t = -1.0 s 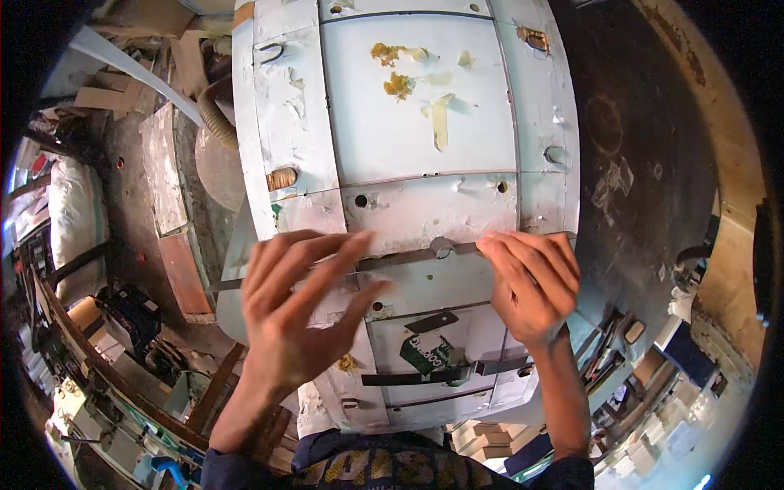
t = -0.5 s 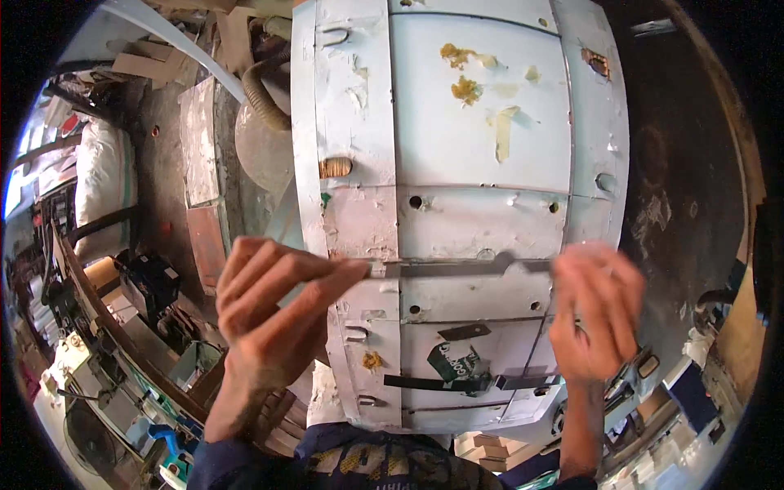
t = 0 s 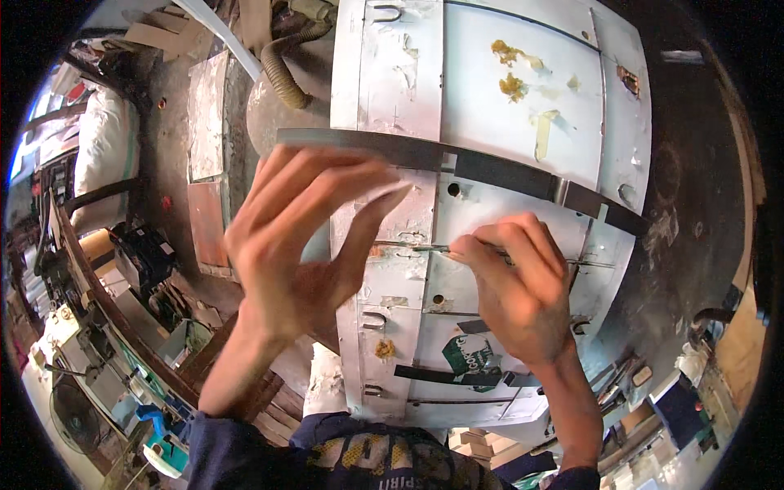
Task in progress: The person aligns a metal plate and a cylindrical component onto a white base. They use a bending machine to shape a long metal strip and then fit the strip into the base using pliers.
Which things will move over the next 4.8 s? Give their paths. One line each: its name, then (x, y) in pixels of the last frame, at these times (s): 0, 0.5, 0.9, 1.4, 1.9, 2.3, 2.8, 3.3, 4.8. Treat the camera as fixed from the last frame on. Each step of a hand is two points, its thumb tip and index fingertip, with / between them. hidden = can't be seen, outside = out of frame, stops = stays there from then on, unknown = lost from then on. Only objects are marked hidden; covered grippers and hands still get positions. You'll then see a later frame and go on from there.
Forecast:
long dark metal strip with a curved bend: (459, 160) (459, 160) (459, 160) (459, 160) (462, 244) (455, 254) (470, 249) (487, 252) (487, 249)
left hand: (371, 203)/(385, 176) (391, 260)/(407, 225) (376, 285)/(406, 229) (380, 220)/(399, 174) (338, 232)/(357, 216) (338, 258)/(361, 238) (443, 273)/(467, 246) (435, 262)/(475, 245) (428, 246)/(465, 239)
right hand: (471, 265)/(461, 242) (521, 259)/(518, 255) (490, 325)/(465, 299) (512, 280)/(517, 226) (573, 261)/(573, 239) (557, 275)/(550, 259) (564, 272)/(554, 253) (564, 272)/(553, 253) (605, 270)/(608, 258)

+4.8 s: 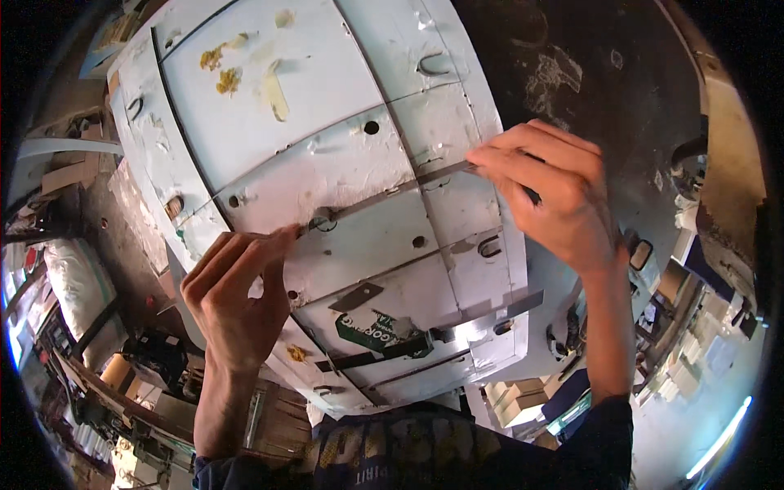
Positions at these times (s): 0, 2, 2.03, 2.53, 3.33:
long dark metal strip with a curved bend: (306, 228) (247, 268) (246, 263) (272, 251) (283, 246)
left hand: (272, 249)/(291, 227) (431, 175)/(460, 155) (431, 170)/(466, 153) (433, 174)/(453, 160) (424, 188)/(461, 163)
right hand: (496, 169)/(480, 155) (516, 167)/(492, 147) (521, 164)/(495, 144) (385, 310)/(379, 291) (361, 336)/(358, 295)

